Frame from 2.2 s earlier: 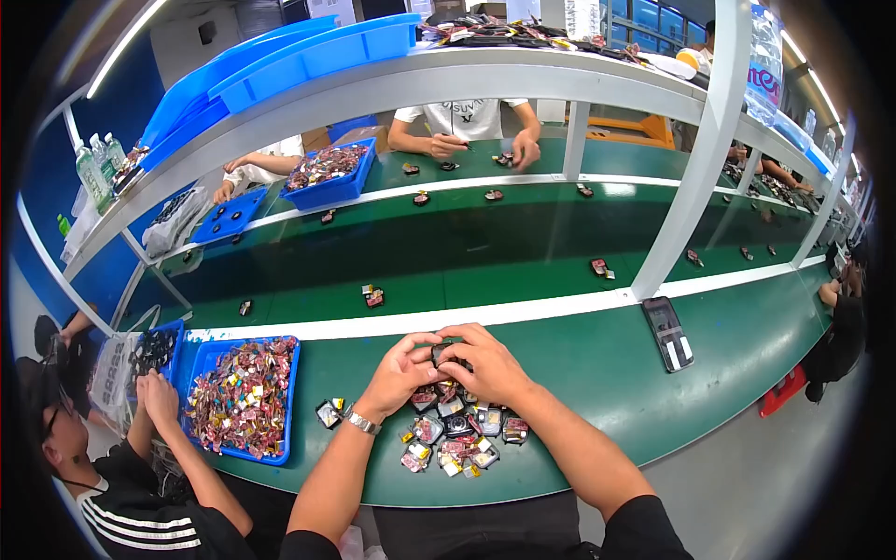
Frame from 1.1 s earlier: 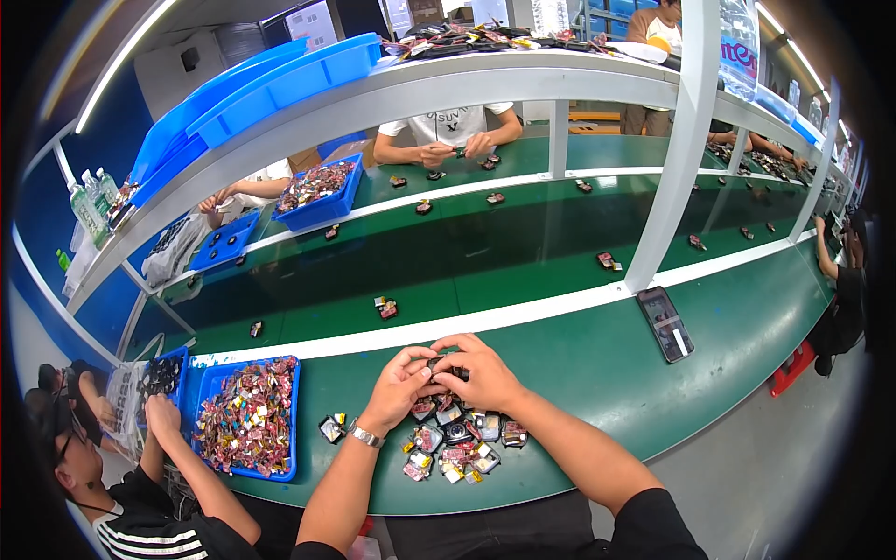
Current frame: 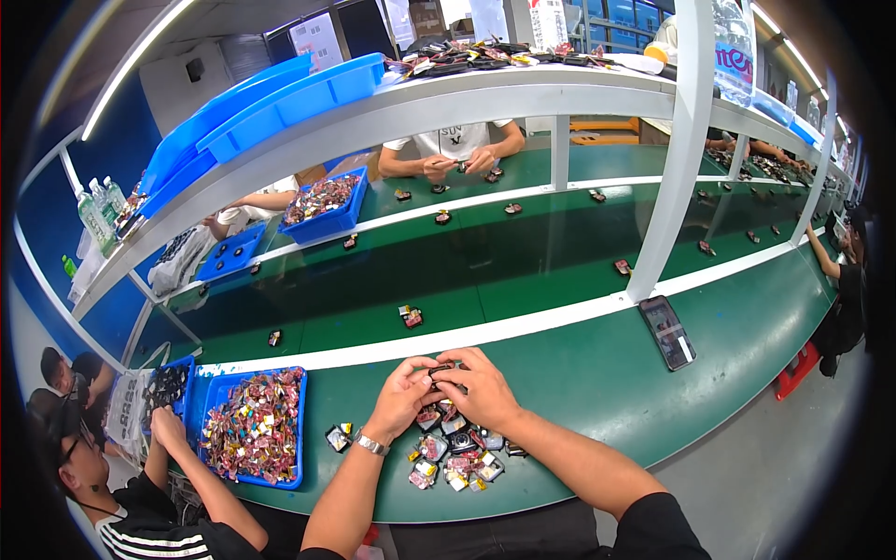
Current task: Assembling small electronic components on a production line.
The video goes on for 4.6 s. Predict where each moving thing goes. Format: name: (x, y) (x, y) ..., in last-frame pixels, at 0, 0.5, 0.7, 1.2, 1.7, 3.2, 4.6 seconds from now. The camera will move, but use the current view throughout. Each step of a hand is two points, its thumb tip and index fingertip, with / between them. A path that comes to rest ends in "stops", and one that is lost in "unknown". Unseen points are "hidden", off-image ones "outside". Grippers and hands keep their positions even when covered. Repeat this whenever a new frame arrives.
small black casing with red circuit board: (440, 374) (443, 372) (448, 373) (438, 370) (422, 375) hidden (514, 295)
small black casing with red circuit board: (412, 318) (412, 318) (412, 318) (412, 318) (412, 318) (412, 318) (409, 385)
right hand: (446, 384)/(440, 377) (441, 386)/(436, 377) (441, 386)/(438, 376) (439, 388)/(430, 372) (446, 376)/(443, 369) (490, 291)/(506, 274) (455, 379)/(442, 364)

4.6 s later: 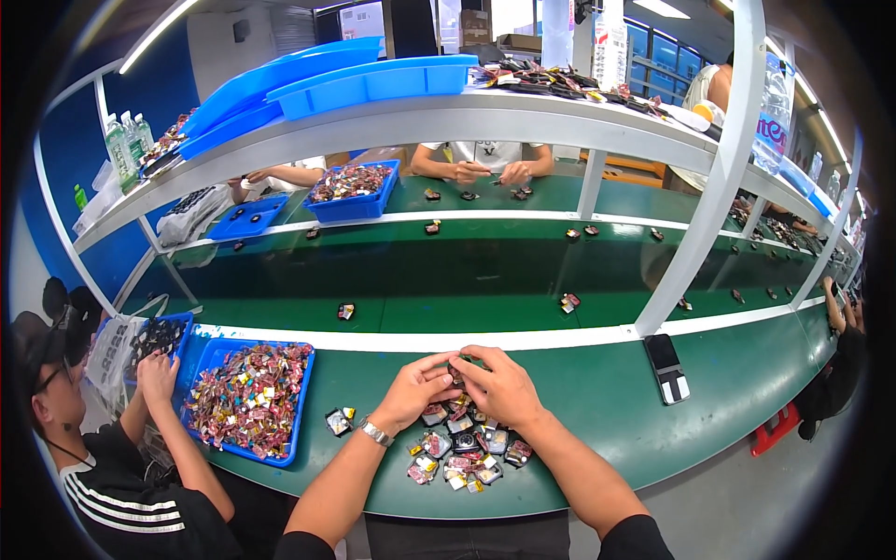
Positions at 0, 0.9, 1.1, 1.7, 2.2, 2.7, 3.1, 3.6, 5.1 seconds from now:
right hand: (468, 380)/(459, 363) (470, 387)/(472, 380) (469, 389)/(470, 379) (471, 389)/(471, 385) (464, 393)/(465, 387) (463, 391)/(461, 382) (464, 388)/(458, 377) (462, 388)/(457, 375) (458, 383)/(459, 367)

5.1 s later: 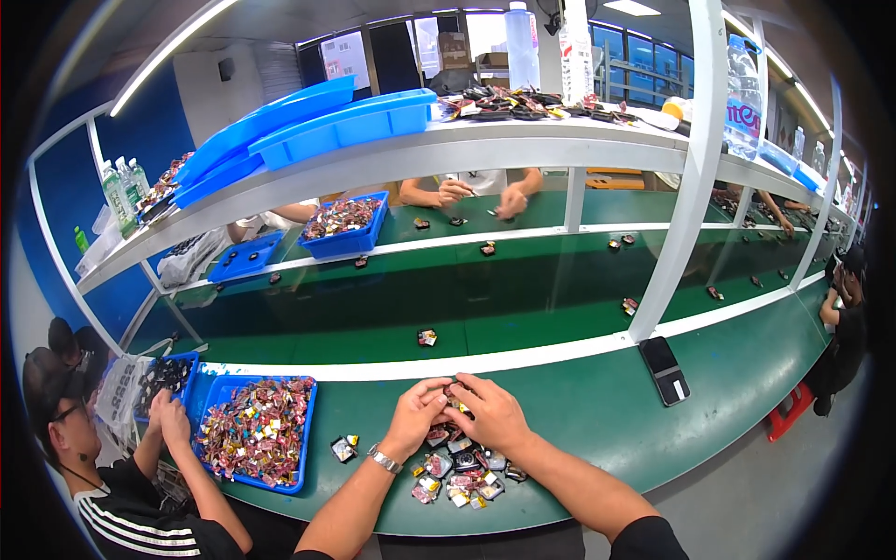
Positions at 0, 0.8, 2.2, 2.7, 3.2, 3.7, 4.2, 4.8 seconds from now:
small black casing with red circuit board: (452, 393) (636, 309) stops
small black casing with red circuit board: (427, 337) (434, 336) (440, 394) (445, 396) (447, 394) (454, 395) (455, 398) (462, 391)
right hand: (456, 406)/(456, 390) (440, 343)/(455, 319) (460, 398)/(458, 388) (462, 404)/(457, 394) (462, 407)/(458, 394) (463, 408)/(459, 401) (462, 411)/(460, 404) (457, 404)/(455, 397)

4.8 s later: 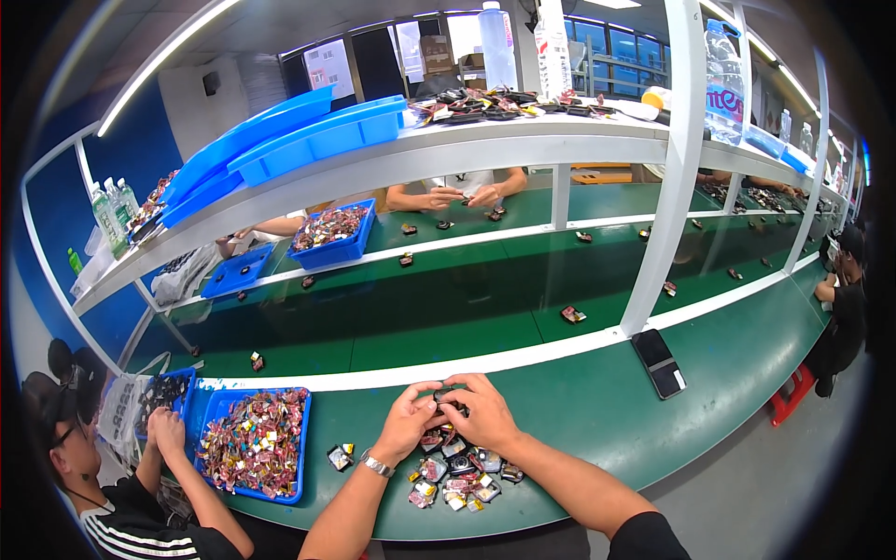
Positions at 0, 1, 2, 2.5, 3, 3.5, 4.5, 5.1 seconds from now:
black smartphone: (658, 363) (658, 363) (658, 363) (658, 363) (658, 363) (658, 363) (650, 383) (650, 383)
small black casing with red circuit board: (442, 396) (435, 402) (437, 400) (437, 403) (418, 392) (425, 395) (420, 395) (430, 395)
left hand: (435, 403)/(440, 386) (430, 402)/(433, 390) (430, 400)/(436, 386) (432, 402)/(436, 387) (411, 391)/(413, 382) (415, 391)/(417, 383) (410, 391)/(412, 383) (419, 391)/(422, 383)
right hand: (448, 408)/(446, 401) (442, 412)/(438, 402) (445, 403)/(445, 394) (445, 404)/(445, 394) (552, 361)/(559, 330) (647, 377)/(681, 342) (670, 367)/(681, 362) (468, 367)/(466, 350)

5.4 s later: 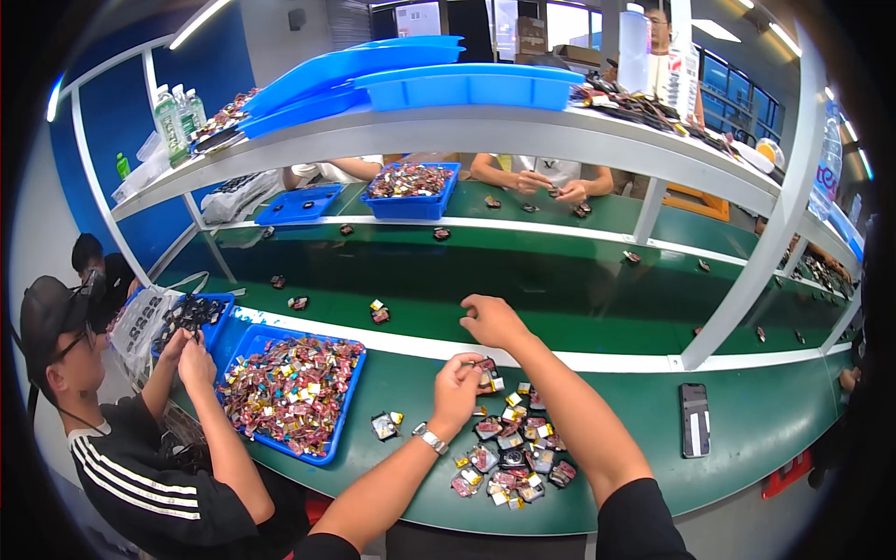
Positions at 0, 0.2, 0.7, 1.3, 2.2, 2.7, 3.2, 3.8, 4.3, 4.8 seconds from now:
small black casing with red circuit board: (484, 372) (492, 370) (480, 362) (519, 348) (604, 325) stops
small black casing with red circuit board: (379, 312) (379, 312) (379, 312) (379, 312) (447, 309) (538, 405) (526, 389) stops
left hand: (480, 369)/(483, 359) (487, 369)/(491, 358) (477, 368)/(483, 352) (479, 364)/(480, 347) (436, 354)/(434, 356) (498, 382)/(512, 387) (490, 382)/(501, 367) (497, 390)/(505, 373) (499, 395)/(508, 376) (504, 400)/(510, 379)
right hand: (464, 323)/(465, 308) (444, 317)/(445, 302) (496, 361)/(492, 353) (530, 334)/(527, 334) (440, 324)/(446, 301) (516, 413)/(514, 375) (504, 406)/(509, 392) (513, 409)/(514, 402) (514, 403)/(514, 396) (515, 399)/(514, 393)

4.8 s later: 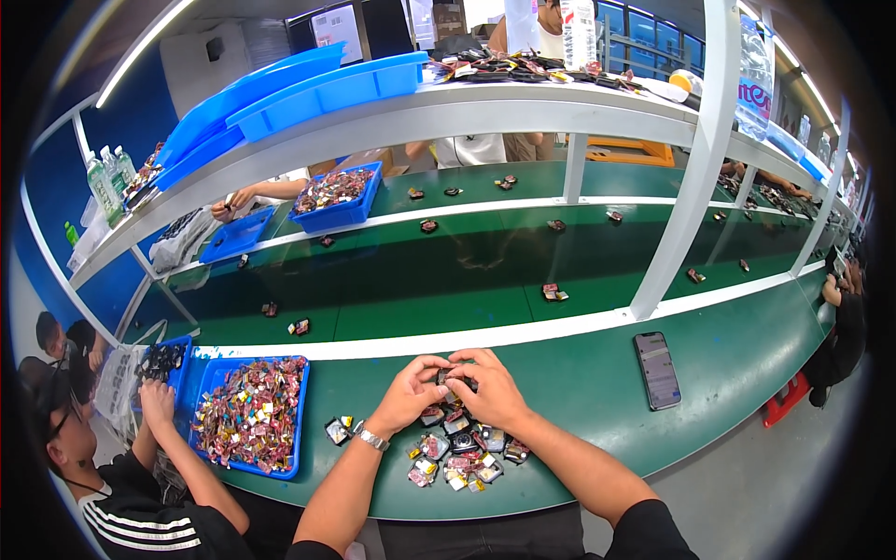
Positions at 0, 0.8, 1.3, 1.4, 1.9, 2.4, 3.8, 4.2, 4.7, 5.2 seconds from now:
left hand: (444, 387)/(447, 365) (435, 376)/(445, 367) (434, 376)/(441, 366) (435, 376)/(441, 366) (437, 378)/(440, 371) (433, 374)/(442, 367) (432, 377)/(439, 368) (434, 377)/(438, 370) (431, 375)/(435, 366) (427, 374)/(431, 364)

